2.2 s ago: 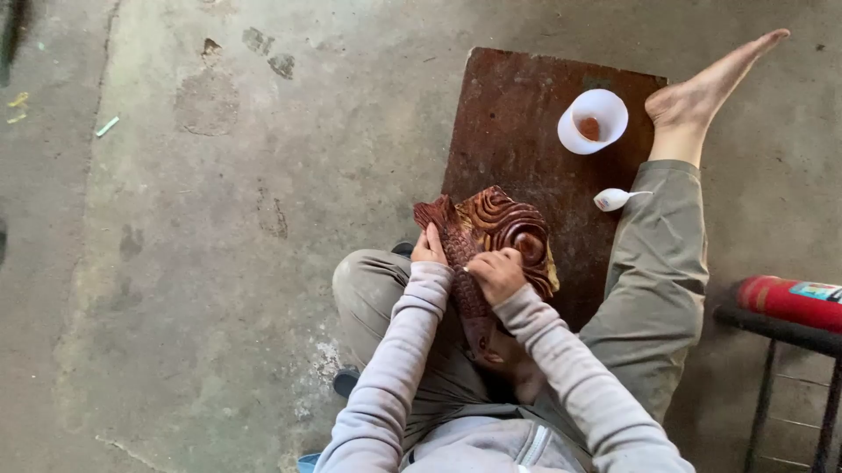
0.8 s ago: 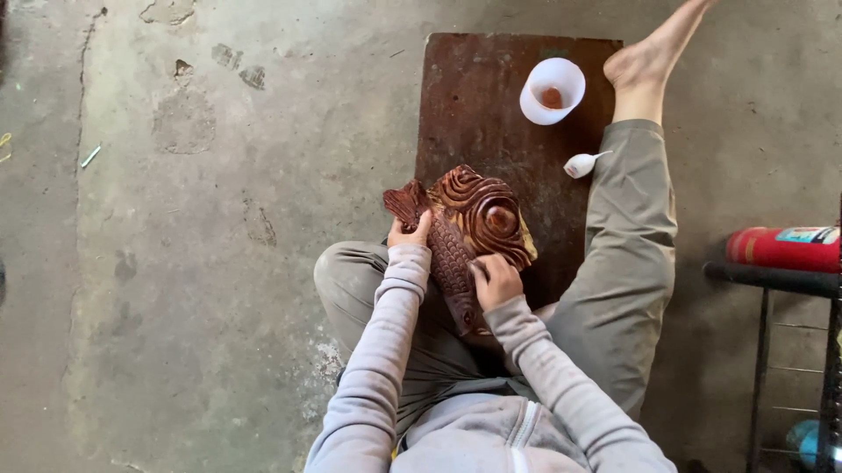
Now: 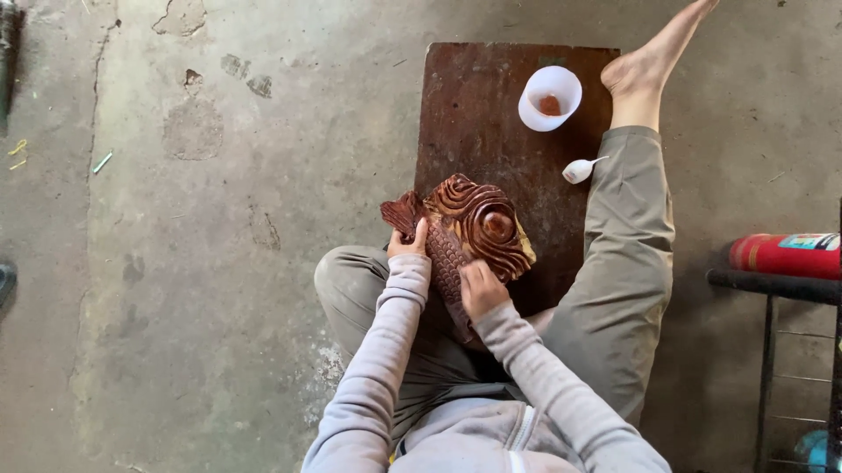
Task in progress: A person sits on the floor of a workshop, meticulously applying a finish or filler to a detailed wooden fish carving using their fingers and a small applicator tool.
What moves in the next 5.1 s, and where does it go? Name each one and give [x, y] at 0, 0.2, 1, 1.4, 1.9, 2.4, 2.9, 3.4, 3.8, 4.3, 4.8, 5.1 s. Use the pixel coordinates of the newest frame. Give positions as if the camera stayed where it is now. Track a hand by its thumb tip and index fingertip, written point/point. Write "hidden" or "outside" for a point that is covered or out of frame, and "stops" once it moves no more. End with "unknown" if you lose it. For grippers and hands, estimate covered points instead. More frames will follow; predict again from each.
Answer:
wooden fish carving: [462, 246] [461, 244] [461, 241] [461, 240] [460, 239] [460, 247] [459, 247] [458, 246] [459, 247] [457, 242] [451, 247] [447, 258]
small folded sandpaper piece: hidden hidden hidden [449, 265] [449, 263] [476, 277] [476, 276] [484, 293] [481, 302] [446, 286] [513, 254] [512, 265]
left hand: [428, 217]/[413, 225] [422, 217]/[411, 225] [416, 217]/[411, 226] [418, 218]/[413, 229] [416, 217]/[412, 230] [415, 217]/[411, 232] [414, 218]/[410, 235] [413, 218]/[408, 231] [413, 216]/[409, 233] [398, 218]/[407, 241] [402, 213]/[407, 235] [408, 211]/[391, 222]
right hand: [462, 270]/[463, 275] [463, 279]/[462, 279] [454, 260]/[455, 256] [451, 261]/[450, 259] [451, 258]/[448, 254] [469, 277]/[474, 274] [471, 276]/[477, 276] [477, 288]/[482, 292] [468, 300]/[473, 300] [440, 284]/[446, 282] [497, 245]/[504, 245] [496, 260]/[505, 260]

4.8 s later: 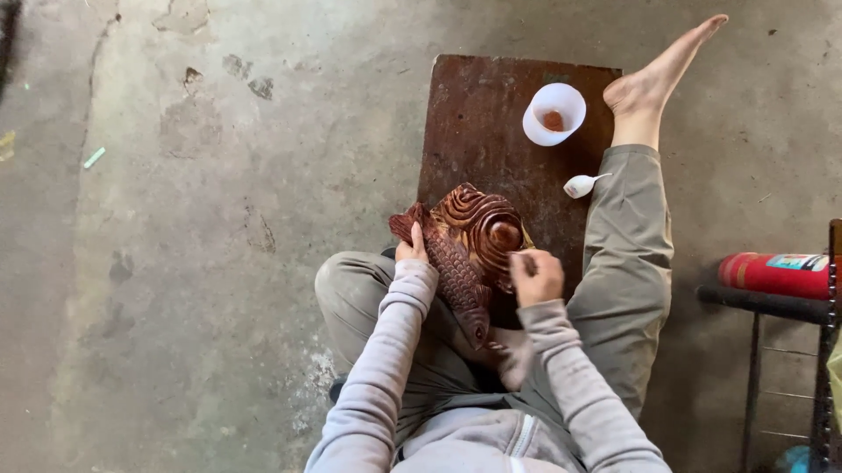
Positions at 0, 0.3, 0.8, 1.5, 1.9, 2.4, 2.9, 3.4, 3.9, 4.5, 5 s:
wooden fish carving: [464, 256] [462, 266] [462, 264] [466, 271] [468, 273] [474, 267] [464, 259] [456, 256] [462, 260] stops
small folded sandpaper piece: [528, 264] [524, 277] [498, 282] hidden hidden hidden hidden [470, 259] [507, 295] [493, 288] [488, 282]
left hand: [419, 221]/[421, 243] [427, 218]/[408, 229] [442, 214]/[418, 193] [474, 202]/[457, 180] [471, 207]/[458, 180] [470, 203]/[457, 179] [465, 210]/[440, 184] [447, 204]/[424, 182] [455, 207]/[431, 183] stops
right hand: [512, 255]/[519, 255] [508, 271]/[517, 272] [481, 281]/[488, 278] [465, 255]/[471, 255] [460, 257]/[466, 258] [468, 297]/[469, 294] [479, 265]/[481, 271] [467, 254]/[469, 260] [494, 290]/[499, 290] [484, 282]/[486, 282] [483, 277]/[485, 281]

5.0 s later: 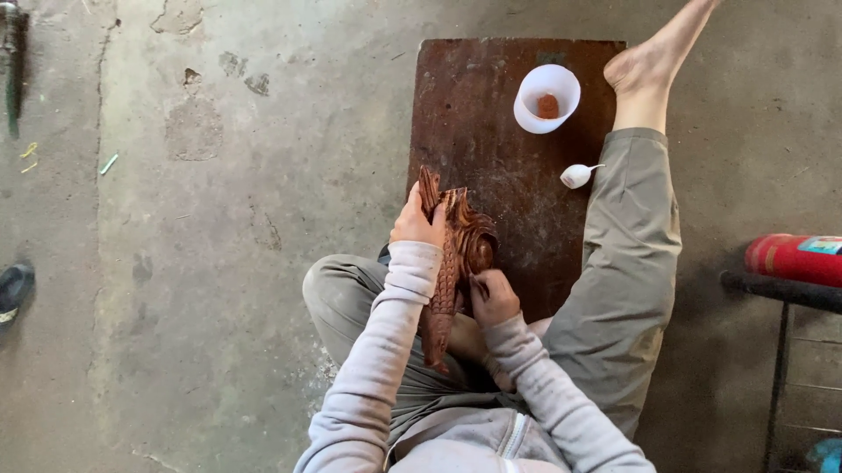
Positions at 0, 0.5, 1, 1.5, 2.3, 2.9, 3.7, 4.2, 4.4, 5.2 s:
small folded sandpaper piece: [478, 284] [474, 273] [483, 231] [481, 234] [495, 310] [482, 274] [481, 251] [490, 290] [486, 253] [500, 291]
right hand: [473, 279]/[474, 283] [468, 272]/[471, 274] [470, 232]/[475, 239] [476, 237]/[476, 236] [489, 309]/[490, 305] [472, 273]/[475, 274] [471, 255]/[478, 255] [481, 290]/[484, 289] [470, 258]/[478, 258] [487, 291]/[492, 289]

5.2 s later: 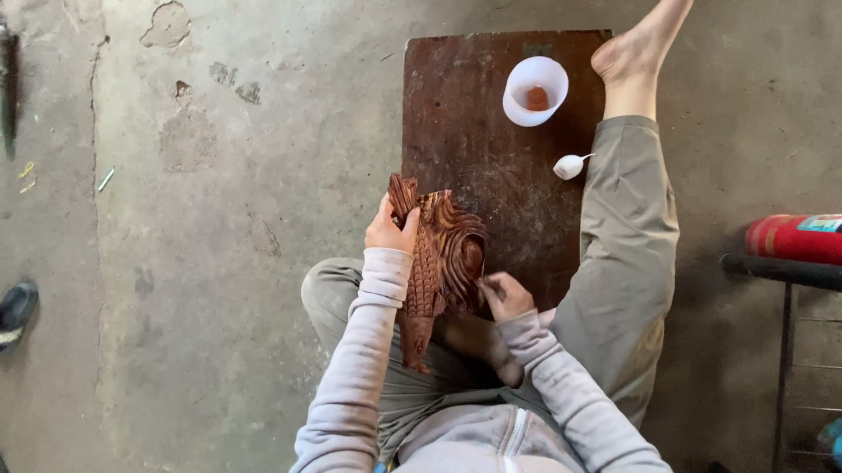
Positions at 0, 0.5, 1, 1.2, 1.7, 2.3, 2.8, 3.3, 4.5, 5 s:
small folded sandpaper piece: [491, 285] [468, 281] [473, 279] [488, 300] [494, 291] [481, 287] [488, 300] [511, 311] [458, 284] [464, 280]
left hand: [417, 212]/[392, 190] [412, 212]/[387, 193] [406, 214]/[380, 198] [404, 215]/[377, 199] [418, 244]/[383, 225] [427, 251]/[391, 233] [428, 249]/[395, 233] [425, 249]/[392, 232] [431, 248]/[396, 229] [432, 249]/[397, 230]
right hand: [478, 286]/[482, 284] [466, 282]/[464, 278] [466, 278]/[467, 278] [477, 302]/[480, 298] [482, 291]/[488, 288] [481, 284]/[474, 280] [486, 300]/[480, 294] [522, 314]/[505, 288] [462, 283]/[463, 290] [468, 278]/[465, 282]

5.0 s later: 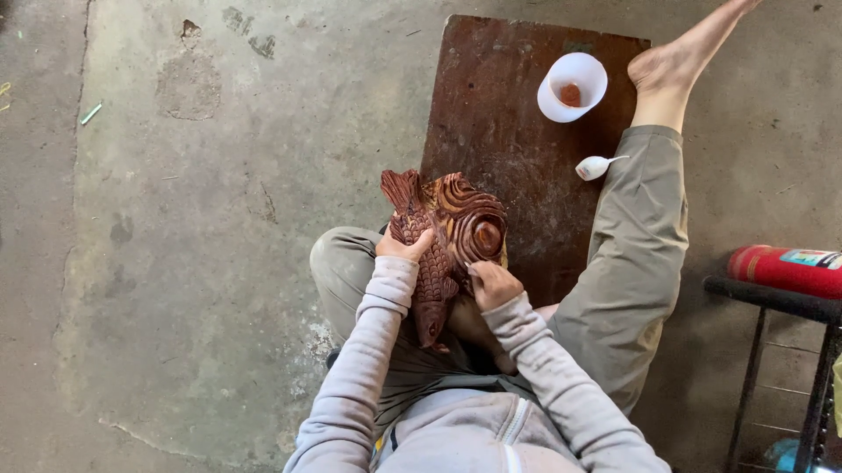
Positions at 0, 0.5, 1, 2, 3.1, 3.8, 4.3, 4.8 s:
small folded sandpaper piece: [470, 268] [503, 280] [480, 283] [488, 299] [509, 303] [501, 289] [488, 281] [491, 275]
right hand: [474, 266]/[470, 269] [490, 274]/[496, 277] [484, 282]/[478, 279] [490, 300]/[482, 290] [500, 298]/[505, 299] [491, 285]/[494, 285] [472, 277]/[482, 277] [474, 273]/[489, 274]

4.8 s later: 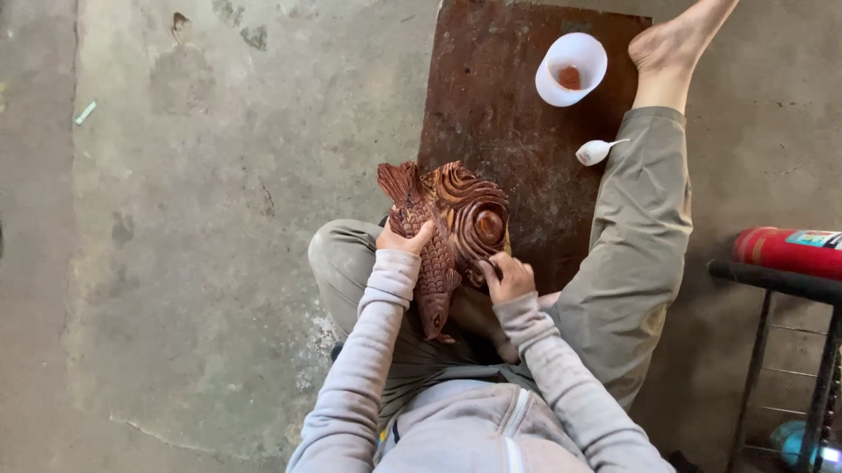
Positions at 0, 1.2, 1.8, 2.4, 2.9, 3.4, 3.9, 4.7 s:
small folded sandpaper piece: [492, 267] [515, 277] [518, 281] [504, 263] [506, 260] [515, 257] [516, 253] [506, 250]
right hand: [475, 264]/[490, 265] [502, 274]/[508, 278] [506, 275]/[513, 278] [492, 259]/[500, 265] [493, 258]/[501, 254] [504, 253]/[510, 253] [506, 246]/[513, 248] [501, 250]/[505, 247]

